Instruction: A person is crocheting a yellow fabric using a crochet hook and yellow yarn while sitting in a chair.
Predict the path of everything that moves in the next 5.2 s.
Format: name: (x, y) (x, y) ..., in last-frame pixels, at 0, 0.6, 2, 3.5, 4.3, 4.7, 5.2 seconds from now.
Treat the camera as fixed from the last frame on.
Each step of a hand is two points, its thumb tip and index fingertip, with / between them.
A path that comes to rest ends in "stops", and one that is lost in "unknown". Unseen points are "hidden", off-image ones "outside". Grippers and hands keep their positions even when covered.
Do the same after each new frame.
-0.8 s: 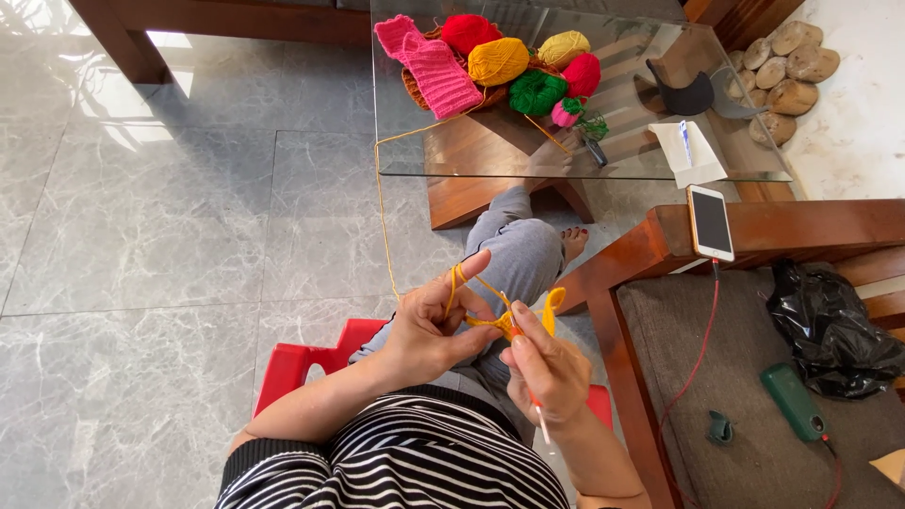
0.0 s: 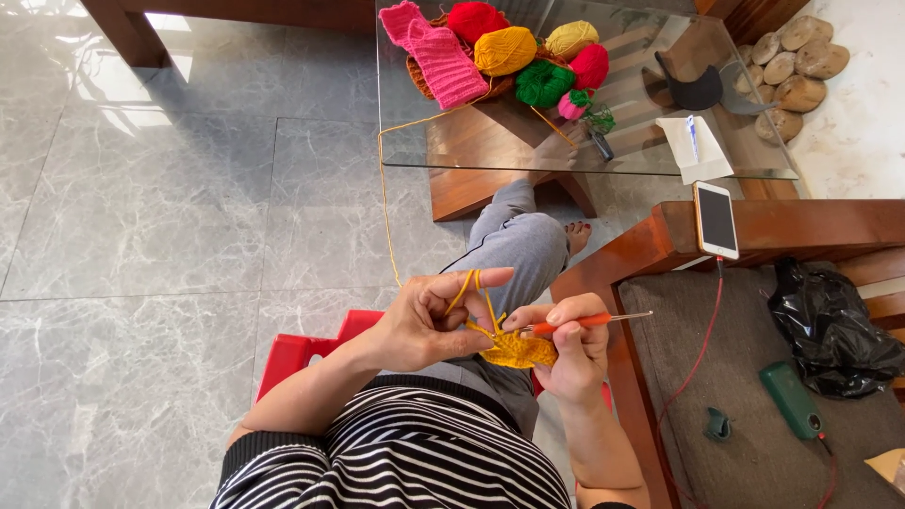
orange-handled crochet hook: (577, 324) (570, 367) (546, 326) (539, 362) (571, 361) (571, 329) (574, 328)
yellow crocheted fabric: (518, 349) (514, 335) (506, 327) (516, 308) (511, 336) (507, 356) (508, 352)
left hand: (494, 347)/(508, 275) (489, 323)/(501, 277) (499, 327)/(502, 292) (499, 316)/(481, 241) (491, 333)/(497, 262) (484, 343)/(500, 292) (488, 342)/(498, 295)
right hand: (577, 325)/(562, 317) (531, 353)/(531, 340) (528, 324)/(526, 317) (511, 337)/(512, 326) (545, 350)/(544, 338) (563, 329)/(554, 325) (568, 327)/(558, 323)

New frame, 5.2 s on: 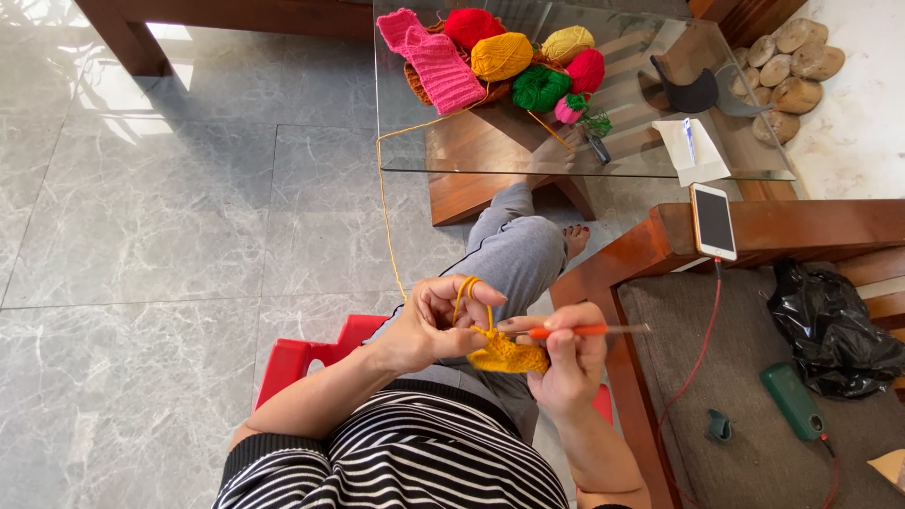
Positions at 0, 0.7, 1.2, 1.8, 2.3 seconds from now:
orange-handled crochet hook: (573, 331) (563, 331) (559, 315) (562, 325) (546, 315)
yellow crocheted fabric: (508, 355) (508, 349) (511, 336) stops
left hand: (488, 346)/(497, 298) (495, 342)/(500, 295) (489, 323)/(489, 277) (500, 330)/(501, 281) (493, 315)/(491, 276)
right hand: (567, 330)/(557, 326) (559, 333)/(554, 326) (552, 318)/(546, 314) (545, 324)/(544, 317) (543, 317)/(536, 310)

